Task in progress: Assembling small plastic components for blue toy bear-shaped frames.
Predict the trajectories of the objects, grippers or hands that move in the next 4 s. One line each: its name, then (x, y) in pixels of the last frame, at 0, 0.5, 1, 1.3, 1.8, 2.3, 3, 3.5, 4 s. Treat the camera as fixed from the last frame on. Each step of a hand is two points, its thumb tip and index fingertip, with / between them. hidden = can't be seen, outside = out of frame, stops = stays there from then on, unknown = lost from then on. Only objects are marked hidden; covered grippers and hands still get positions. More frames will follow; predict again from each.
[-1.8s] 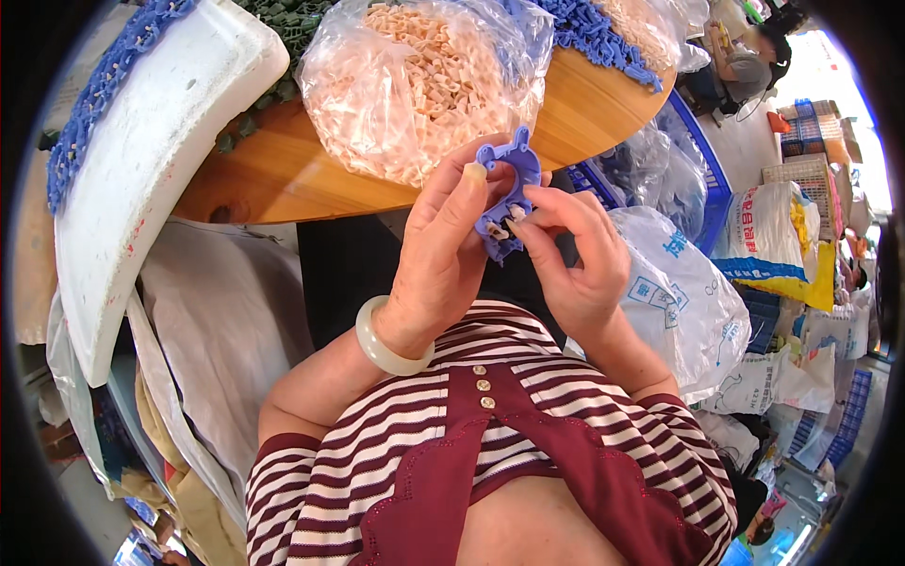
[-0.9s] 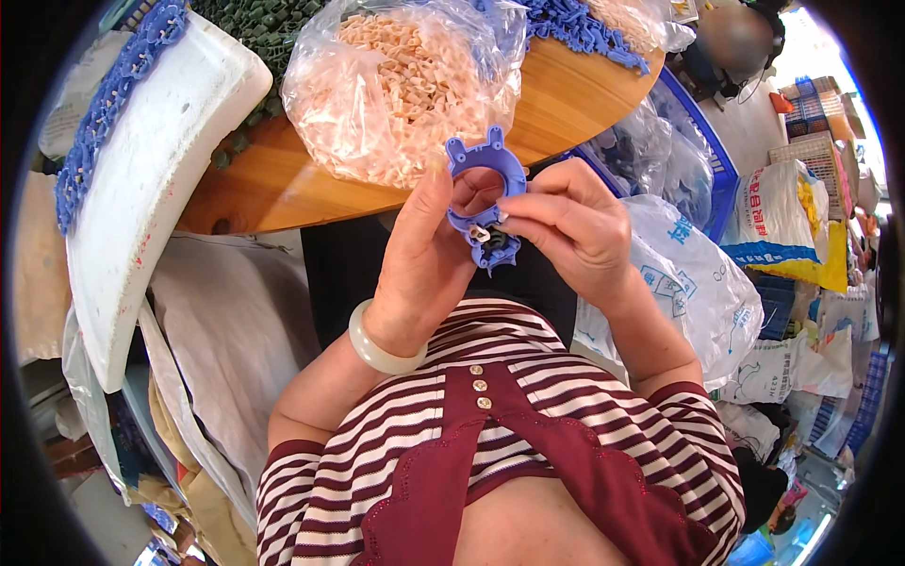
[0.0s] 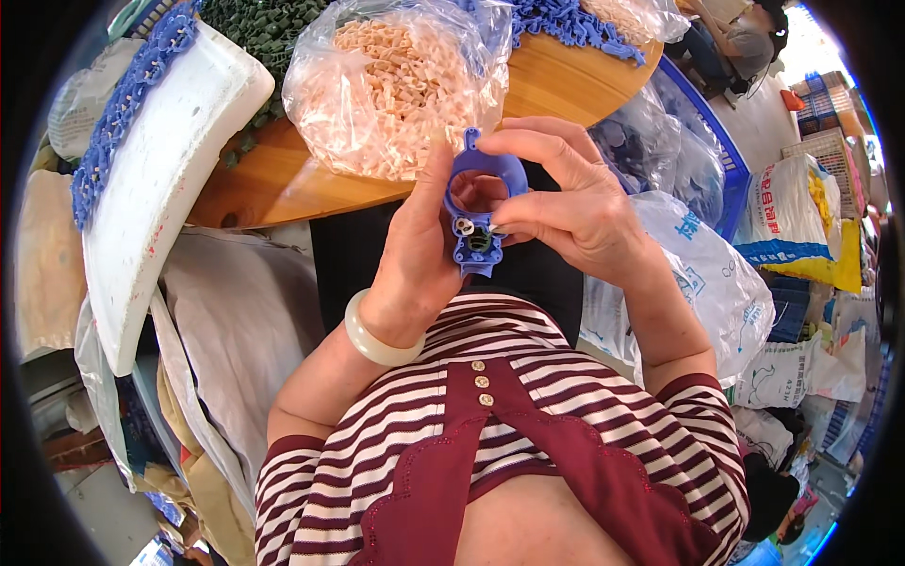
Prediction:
blue bear-shaped frame: (482, 202) (479, 202) (494, 196) (493, 188) (505, 183) (524, 162) (502, 151) (509, 146) (504, 131)
small peach plastic peg: (496, 228) (496, 225) (504, 222) (505, 218) (514, 210) hidden hidden hidden hidden
left hand: (423, 142)/(491, 167) (419, 140)/(498, 166) (435, 152)/(505, 168) (503, 194)/(502, 172) (500, 218)/(469, 148) (507, 216)/(518, 160) (439, 147)/(473, 135) (446, 137)/(481, 126) (442, 126)/(477, 113)
right hand: (515, 229)/(510, 211) (518, 187)/(510, 160) (515, 160)/(508, 143) (517, 153)/(510, 136) (526, 144)/(524, 133) (535, 118)/(531, 135) (622, 61)/(620, 44) (598, 46)/(596, 36) (611, 93)/(594, 71)

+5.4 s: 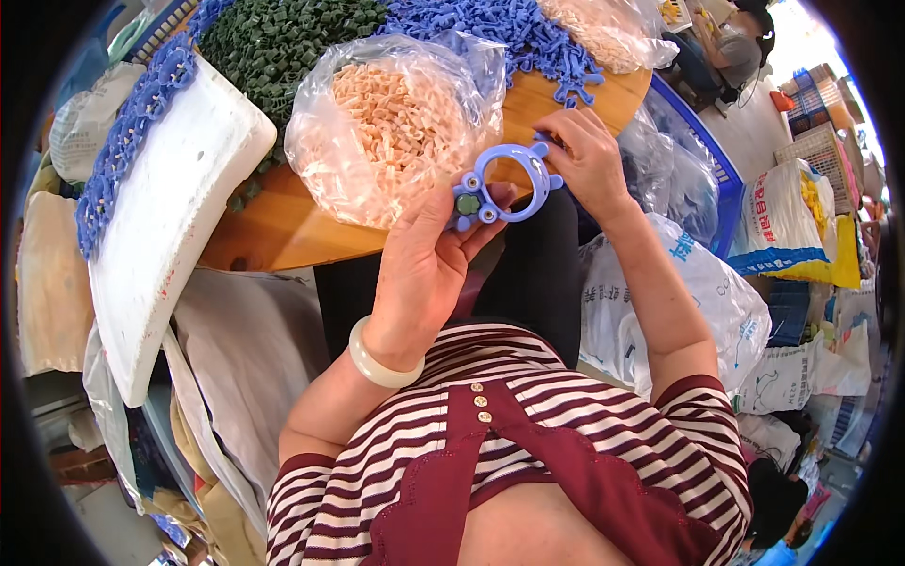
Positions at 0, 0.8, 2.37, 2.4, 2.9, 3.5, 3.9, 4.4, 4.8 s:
blue bear-shaped frame: (503, 187) (495, 189) (491, 191) (491, 190) (481, 189) (492, 192) (491, 198) (488, 197) (484, 195)
small blue toy arm: (544, 139) (555, 129) (506, 239) (506, 239) (490, 227) (503, 228) (510, 244) stops
small blue toy arm: hidden hidden hidden hidden (567, 111) (562, 136) (501, 220) (489, 223) (491, 222)
left hand: (439, 186)/(477, 173) (427, 193)/(466, 176) (449, 213)/(461, 176) (448, 213)/(461, 177) (417, 197)/(452, 179) (428, 195)/(467, 179) (433, 202)/(469, 183) stops
right hand: (543, 144)/(542, 125) (560, 146)/(559, 123) (504, 249)/(521, 236) (503, 248)/(520, 235) (577, 146)/(583, 124) (589, 138)/(577, 117) (530, 216)/(523, 198) (519, 229)/(517, 210) (519, 227)/(513, 210)

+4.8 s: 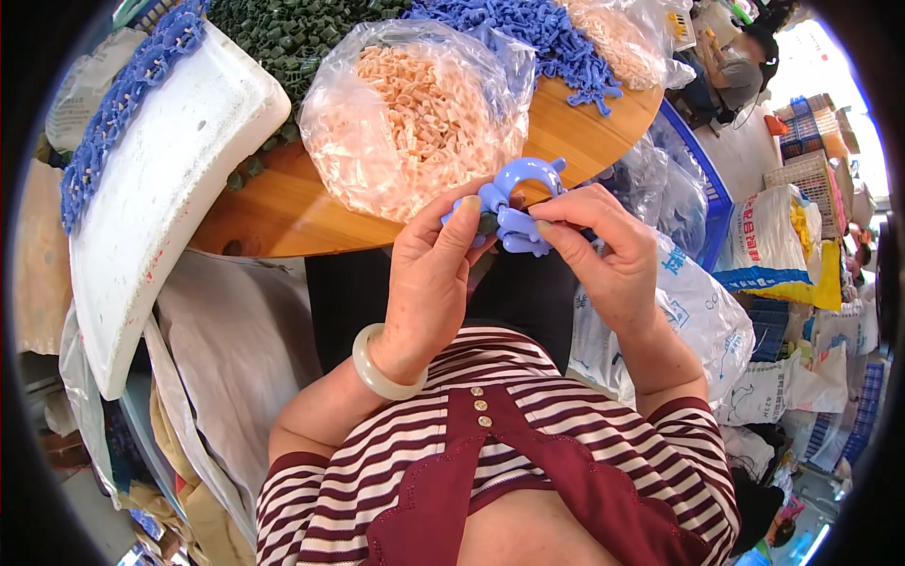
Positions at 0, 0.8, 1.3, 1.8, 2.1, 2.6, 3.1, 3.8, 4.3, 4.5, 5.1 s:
blue bear-shaped frame: (512, 195) (510, 194) (504, 195) (505, 196) (504, 192) (484, 181) (497, 184) (504, 216) (498, 214) (495, 205) (509, 191)
small blue toy arm: (519, 224) (514, 225) (508, 224) (509, 220) (519, 215) (499, 200) (499, 198) (495, 204) (496, 202) (495, 194) (528, 207)
left hand: (462, 203)/(490, 180) (470, 211)/(492, 180) (463, 210)/(484, 179) (465, 207)/(491, 183) (472, 210)/(487, 176) (461, 203)/(474, 172) (442, 182)/(480, 165) (463, 200)/(498, 189) (460, 195)/(499, 195) (454, 187)/(494, 187) (479, 213)/(483, 169)
right hand: (545, 232)/(542, 214) (534, 236)/(540, 226) (526, 222)/(533, 211) (534, 236)/(528, 215) (528, 230)/(525, 205) (504, 215)/(511, 196) (516, 214)/(519, 171) (529, 226)/(508, 206) (523, 208)/(515, 193) (524, 204)/(513, 180) (523, 224)/(524, 147)

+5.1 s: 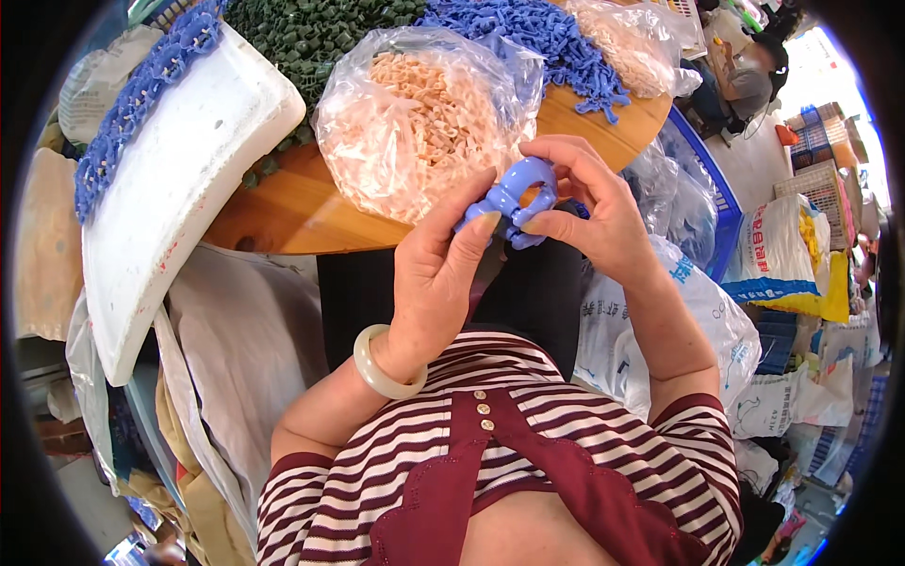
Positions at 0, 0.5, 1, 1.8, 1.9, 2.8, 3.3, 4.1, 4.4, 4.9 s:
blue bear-shaped frame: (513, 195) (511, 198) (527, 221) (524, 206) (524, 205) (510, 188) (519, 201) hidden (42, 222) (65, 226)
small blue toy arm: (532, 211) (527, 210) (529, 248) hidden hidden hidden hidden hidden hidden hidden
small peach plastic peg: hidden hidden hidden (511, 229) (510, 228) (493, 218) (514, 239) hidden hidden hidden
left hand: (484, 215)/(489, 173) (487, 225)/(486, 179) (505, 254)/(498, 170) (493, 253)/(483, 177) (492, 252)/(480, 176) (478, 238)/(460, 188) (486, 254)/(487, 214) (134, 115)/(131, 110) (85, 193)/(74, 208) (105, 227)/(92, 236)
right hand: (527, 227)/(529, 153) (524, 232)/(525, 152) (551, 239)/(573, 187) (551, 226)/(585, 203) (552, 225)/(584, 201) (570, 203)/(580, 167) (547, 259)/(534, 224) (572, 171)/(565, 155) (562, 146)/(557, 134) (536, 133)/(530, 122)

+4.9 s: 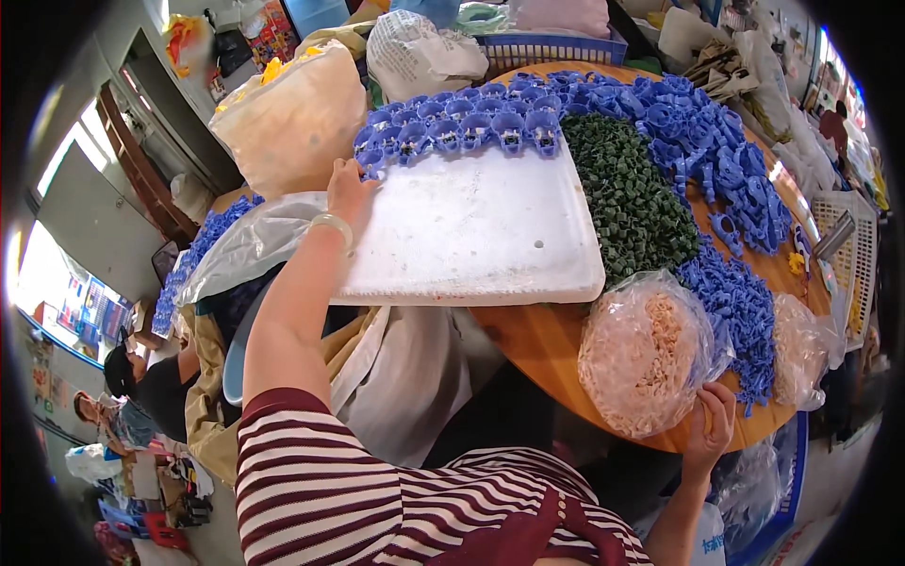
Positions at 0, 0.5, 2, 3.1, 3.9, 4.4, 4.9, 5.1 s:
blue bear-shaped frame: (369, 163) (402, 161) (402, 161) hidden hidden hidden hidden hidden
blue bear-shaped frame: hidden hidden (631, 311) (525, 383) (578, 407) stops
dark green plastic piece: hidden hidden hidden (571, 372) (568, 433) (567, 437) (566, 431) (566, 428)
left hand: (376, 181)/(360, 175) (378, 132)/(374, 128) (630, 316)/(649, 290) (496, 362)/(539, 369) (556, 380)/(591, 392) (566, 389)/(599, 403) (561, 387)/(597, 398) (561, 385)/(596, 395)
right hand: (699, 403)/(701, 394) (721, 383)/(725, 372) (659, 356)/(635, 343) (576, 379)/(573, 369) (575, 443)/(577, 425) (578, 450)/(572, 432) (571, 454)/(573, 437) (569, 455)/(574, 438)

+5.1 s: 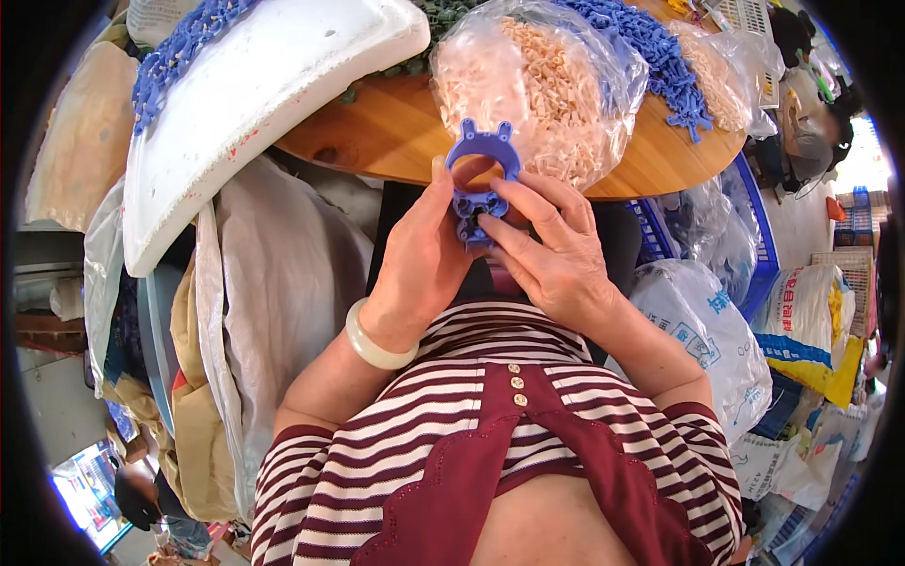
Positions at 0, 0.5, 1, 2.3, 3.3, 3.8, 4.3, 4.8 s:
blue bear-shaped frame: (481, 184) (521, 202) (527, 204) (543, 198) (552, 206) (551, 204) (555, 222) (552, 222)
dark green plastic piece: (477, 219) (513, 237) (517, 234) (530, 234) (533, 245) (534, 244) (535, 252) (536, 254)
small peach plastic peg: hidden hidden (553, 100) (539, 210) (537, 222) (534, 226) (532, 234) (539, 237)
left hand: (432, 165)/(491, 160) (472, 171)/(535, 177) (484, 171)/(538, 178) (503, 171)/(554, 183) (521, 190)/(567, 192) (512, 182)/(561, 186) (522, 192)/(562, 201) (552, 218)/(566, 217)
right hand: (503, 253)/(493, 225) (588, 120)/(583, 98) (560, 107)/(559, 100) (569, 227)/(559, 213) (556, 263)/(548, 237) (556, 242)/(558, 222) (593, 195)/(586, 170) (590, 202)/(585, 183)

